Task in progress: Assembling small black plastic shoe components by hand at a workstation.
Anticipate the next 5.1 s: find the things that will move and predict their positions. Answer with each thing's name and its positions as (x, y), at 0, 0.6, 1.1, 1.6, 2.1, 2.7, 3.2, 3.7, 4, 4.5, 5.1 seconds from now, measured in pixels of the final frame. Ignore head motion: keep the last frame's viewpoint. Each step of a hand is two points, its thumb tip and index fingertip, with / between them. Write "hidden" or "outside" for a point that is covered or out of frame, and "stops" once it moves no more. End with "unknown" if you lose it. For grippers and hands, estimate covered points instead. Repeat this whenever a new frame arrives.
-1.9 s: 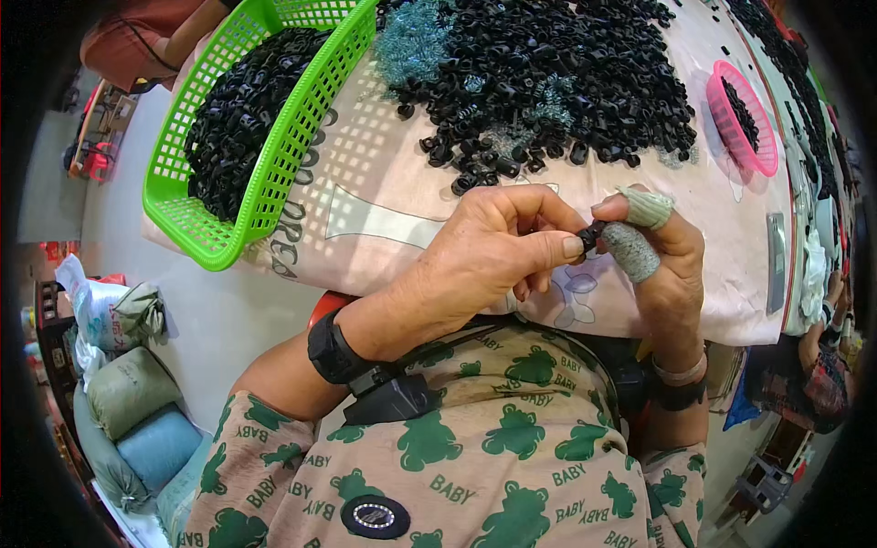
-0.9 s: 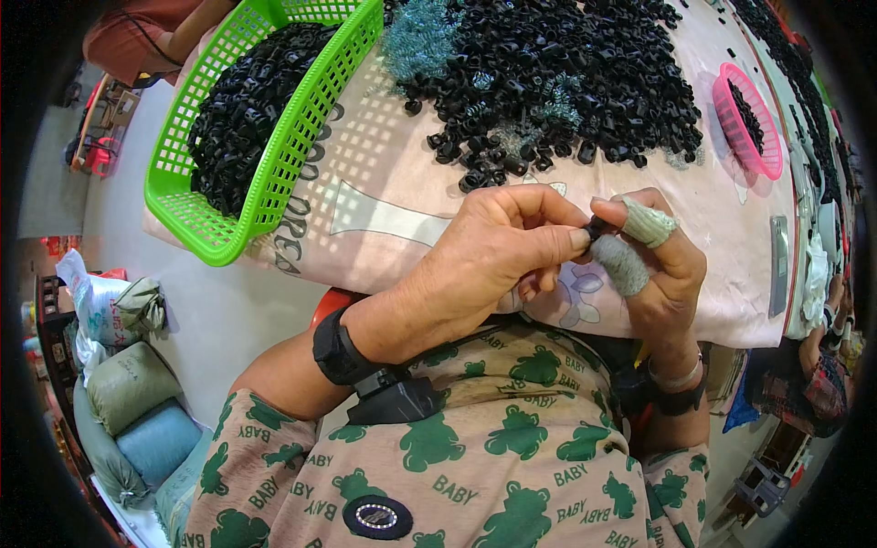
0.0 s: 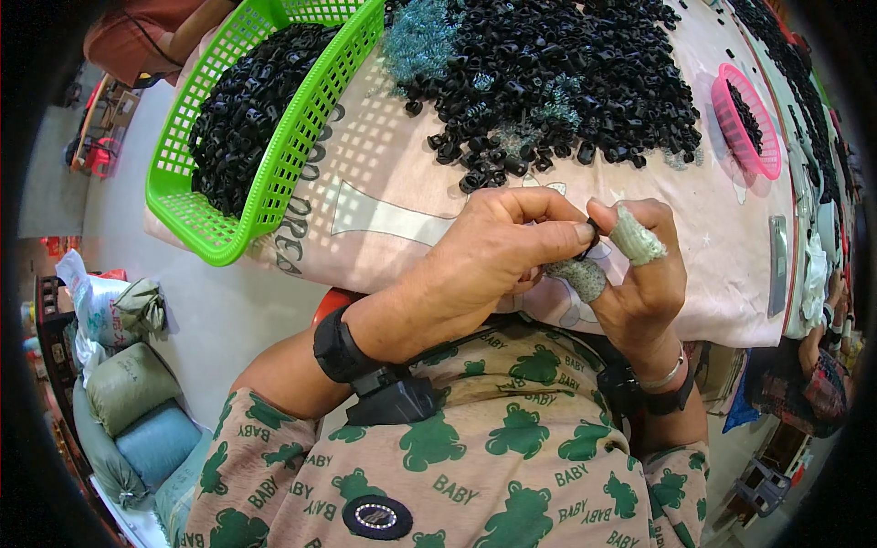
left hand: (585, 233)/(589, 238) (585, 241)/(590, 242) (587, 247)/(589, 259) (577, 248)/(579, 260) (576, 236)/(586, 256) (587, 256)/(589, 243) (581, 255)/(584, 252) (569, 254)/(562, 259) (566, 257)/(558, 262) (575, 256)/(572, 255) (576, 252)/(575, 252)
right hand: (566, 255)/(596, 201) (556, 266)/(596, 202) (574, 256)/(599, 212) (559, 266)/(593, 230) (565, 266)/(600, 215) (563, 267)/(598, 213) (571, 254)/(599, 205) (565, 259)/(592, 218) (568, 265)/(594, 245) (599, 254)/(587, 226) (604, 239)/(598, 228)

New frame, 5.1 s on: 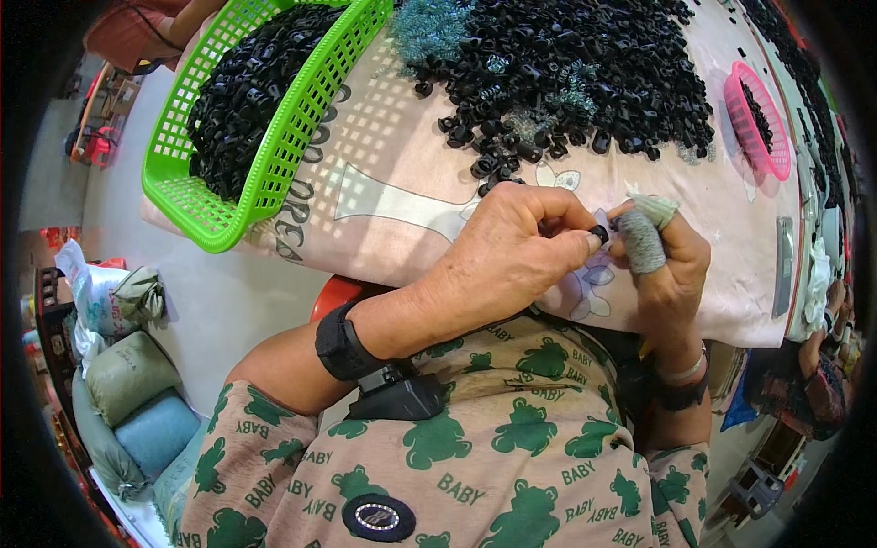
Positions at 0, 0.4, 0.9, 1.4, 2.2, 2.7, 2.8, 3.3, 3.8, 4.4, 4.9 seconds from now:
black plastic cord-lock housing: (598, 236) (599, 236) (600, 245) (598, 237) (591, 236) (589, 244) (589, 246) (595, 242) (594, 233) (594, 218) (522, 112)
left hand: (591, 244)/(589, 244) (599, 243)/(596, 238) (592, 247)/(597, 242) (589, 245)/(585, 249) (585, 243)/(577, 258) (577, 249)/(572, 257) (578, 248)/(572, 255) (586, 253)/(578, 259) (595, 254)/(589, 258) (588, 216)/(585, 232) (518, 114)/(524, 122)
right hand: (620, 231)/(613, 220) (620, 231)/(609, 220) (611, 240)/(614, 227) (588, 255)/(606, 228) (581, 261)/(592, 220) (581, 260)/(608, 245) (579, 258)/(608, 249) (589, 260)/(610, 251) (600, 253)/(600, 234) (610, 220)/(620, 209) (611, 211)/(564, 156)

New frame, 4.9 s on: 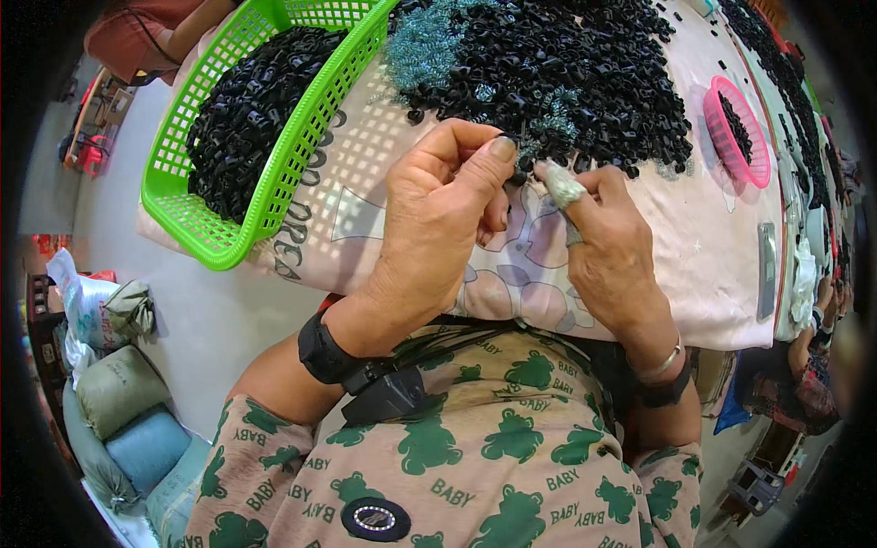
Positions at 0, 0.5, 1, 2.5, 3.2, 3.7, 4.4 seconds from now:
black plastic cord-lock housing: (508, 140) (521, 147) (574, 209) (541, 185) (511, 139) (530, 178) (533, 192)
left hand: (504, 142)/(510, 148) (519, 154)/(521, 163) (568, 213)/(578, 205) (535, 187)/(532, 180) (503, 143)/(503, 140) (527, 174)/(528, 164) (526, 193)/(529, 183)
right hand: (593, 228)/(548, 178) (625, 243)/(615, 208) (600, 243)/(589, 214) (614, 252)/(615, 239) (656, 241)/(647, 203) (693, 213)/(690, 187) (687, 219)/(676, 196)

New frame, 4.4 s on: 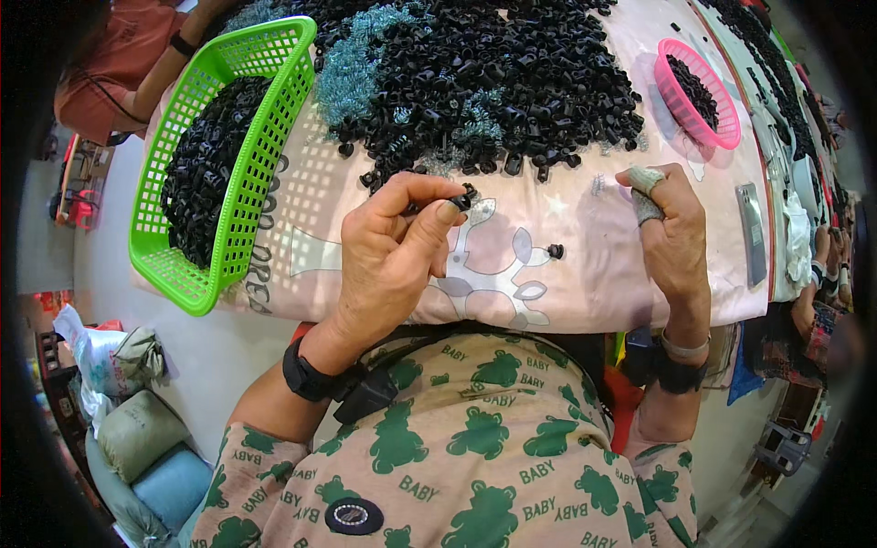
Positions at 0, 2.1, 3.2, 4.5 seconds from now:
black plastic cord-lock housing: (459, 204) (518, 229) (513, 212) (506, 202)
left hand: (450, 207)/(456, 196) (512, 231)/(521, 222) (509, 216)/(515, 210) (495, 204)/(504, 199)
right hand: (645, 198)/(628, 176) (549, 245)/(542, 215) (544, 252)/(529, 197) (581, 256)/(574, 235)

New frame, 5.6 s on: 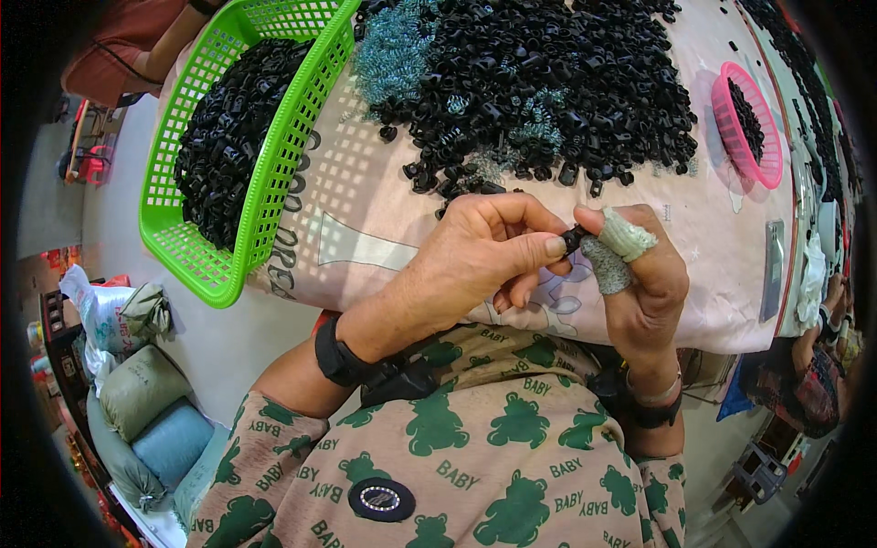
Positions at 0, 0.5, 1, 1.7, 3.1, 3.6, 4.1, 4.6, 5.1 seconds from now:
black plastic cord-lock housing: (567, 174) (567, 174) (567, 174) (567, 174) (567, 174) (567, 174) (567, 174) (573, 205) (578, 238)
left hand: (563, 238)/(565, 238) (564, 235)/(565, 236) (569, 243)/(571, 243) (562, 247)/(564, 258) (178, 110)/(245, 81) (549, 249)/(543, 267) (544, 241)/(536, 261) (545, 233)/(537, 254) (561, 234)/(564, 230)
right hand: (596, 259)/(587, 212) (559, 269)/(571, 208) (552, 262)/(569, 212) (553, 261)/(586, 242) (604, 237)/(622, 239) (633, 226)/(640, 212) (621, 211)/(619, 191) (577, 208)/(581, 189) (573, 256)/(591, 224)

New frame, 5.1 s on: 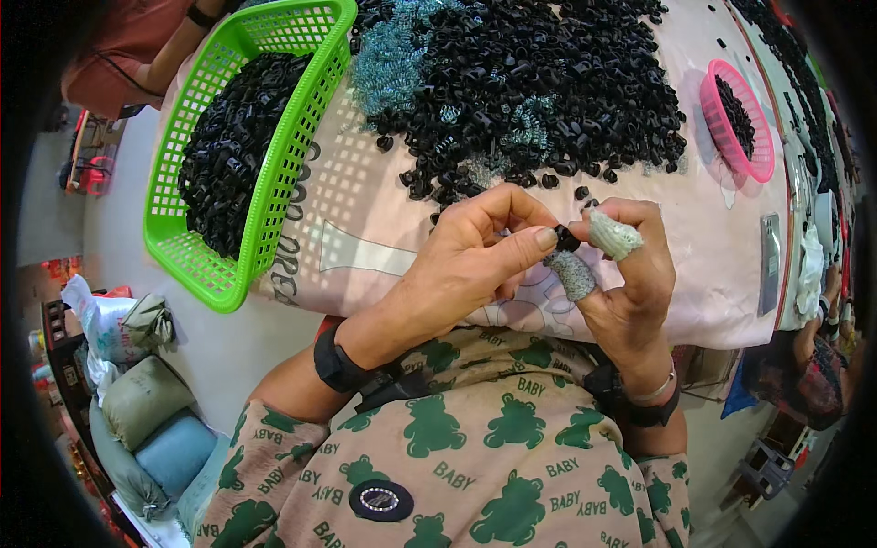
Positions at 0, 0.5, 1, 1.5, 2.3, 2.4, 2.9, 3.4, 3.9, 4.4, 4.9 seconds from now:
black plastic cord-lock housing: (566, 238) (573, 242) (556, 240) (548, 236) (548, 236) (546, 234) (550, 246) (561, 251) (553, 241) (551, 247) (559, 250)
left hand: (550, 235)/(554, 232) (558, 238)/(560, 233) (545, 246)/(545, 232) (536, 241)/(548, 227) (532, 240)/(538, 231) (531, 237)/(537, 228) (531, 246)/(537, 237) (547, 249)/(553, 245) (547, 242)/(559, 236) (542, 242)/(551, 229) (556, 255)/(555, 240)
right hand: (564, 257)/(579, 225) (583, 274)/(584, 231) (661, 228)/(667, 203) (608, 252)/(606, 230) (667, 206)/(658, 177) (668, 208)/(655, 180) (673, 228)/(671, 203) (638, 235)/(647, 216) (600, 271)/(609, 245) (601, 267)/(609, 236) (589, 270)/(595, 239)

